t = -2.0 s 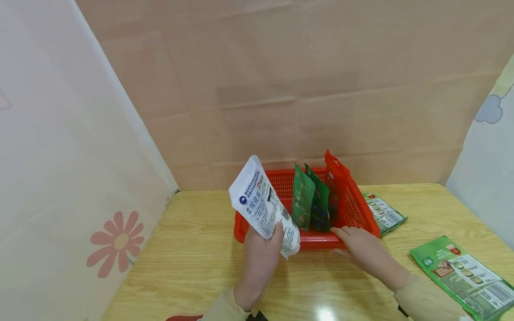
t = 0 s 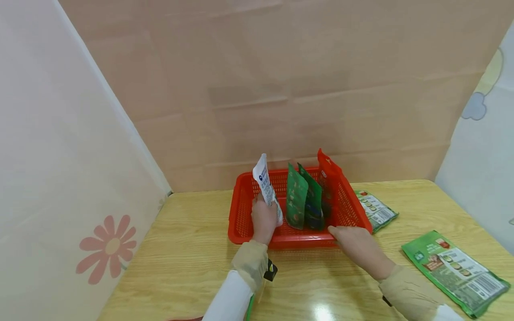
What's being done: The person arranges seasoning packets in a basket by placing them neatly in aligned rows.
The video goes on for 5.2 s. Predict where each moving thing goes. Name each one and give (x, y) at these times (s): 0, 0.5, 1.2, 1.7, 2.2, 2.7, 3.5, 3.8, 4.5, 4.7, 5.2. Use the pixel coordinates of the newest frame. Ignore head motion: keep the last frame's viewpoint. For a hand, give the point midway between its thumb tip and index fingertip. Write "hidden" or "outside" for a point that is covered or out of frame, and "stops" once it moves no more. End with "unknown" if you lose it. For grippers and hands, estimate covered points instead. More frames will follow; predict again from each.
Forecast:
white printed seasoning pouch: (267, 188) (272, 191) (271, 191) (276, 190) (278, 191) (279, 192) (278, 193) (278, 193) (278, 197) stops
left hand: (275, 198) (277, 200) (273, 198) (278, 200) (280, 200) (282, 202) (284, 204) (284, 201) (282, 202) (278, 204) (266, 271)

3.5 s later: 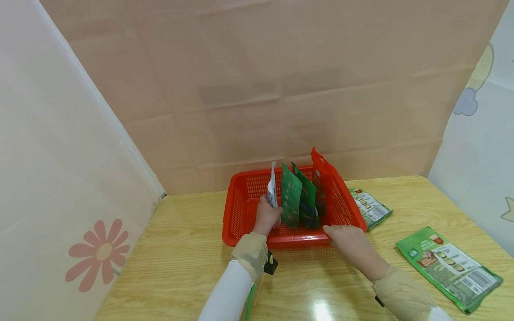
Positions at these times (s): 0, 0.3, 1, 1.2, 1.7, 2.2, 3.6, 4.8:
red Heinz ketchup pouch: outside outside outside outside outside outside (214, 318) (269, 306)
left hand: (279, 204) (279, 201) (276, 203) (271, 204) (260, 273) (234, 317) (244, 320) (296, 298)

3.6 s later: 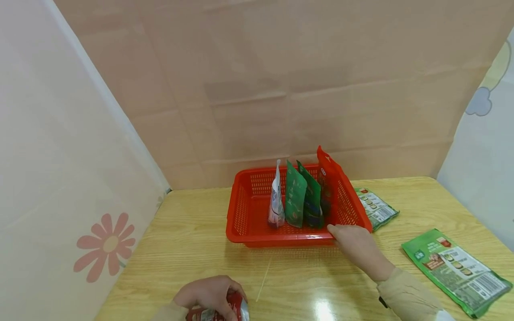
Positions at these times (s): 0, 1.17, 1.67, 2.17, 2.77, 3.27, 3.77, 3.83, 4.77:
red Heinz ketchup pouch: (217, 313) (272, 303) (290, 298) (297, 282) (311, 264) (308, 268) (307, 268) (308, 267) (315, 237)
left hand: (246, 317) (298, 297) (314, 303) (291, 247) (288, 241) (292, 235) (295, 233) (294, 233) (322, 261)

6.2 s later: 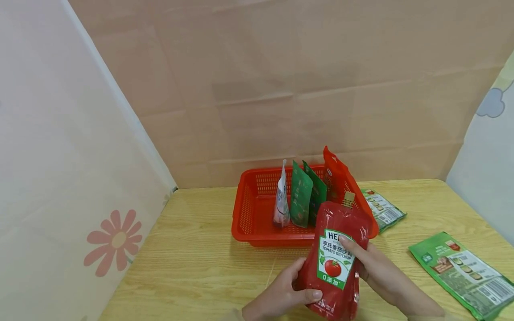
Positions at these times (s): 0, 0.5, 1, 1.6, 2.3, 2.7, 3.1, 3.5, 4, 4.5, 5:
red Heinz ketchup pouch: (336, 259) (336, 263) (333, 247) (330, 244) (317, 245) (290, 240) (269, 232) (268, 230) (254, 192) (264, 185) (262, 191)
left hand: (328, 277) (325, 282) (328, 266) (330, 268) (315, 254) (296, 244) (277, 236) (277, 238) (264, 205) (268, 193) (266, 200)
right hand: (344, 241) (345, 244) (345, 231) (346, 231) (329, 245) (329, 232) (343, 236) (352, 242) stops

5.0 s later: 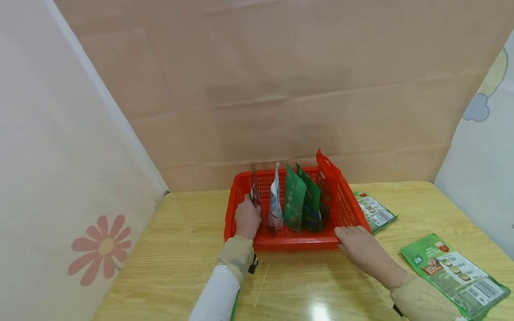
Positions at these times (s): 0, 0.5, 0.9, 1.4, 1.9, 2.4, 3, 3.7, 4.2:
left hand: (260, 203) (262, 204) (262, 206) (262, 208) (261, 210) (256, 208) (288, 237) (280, 244) (281, 241)

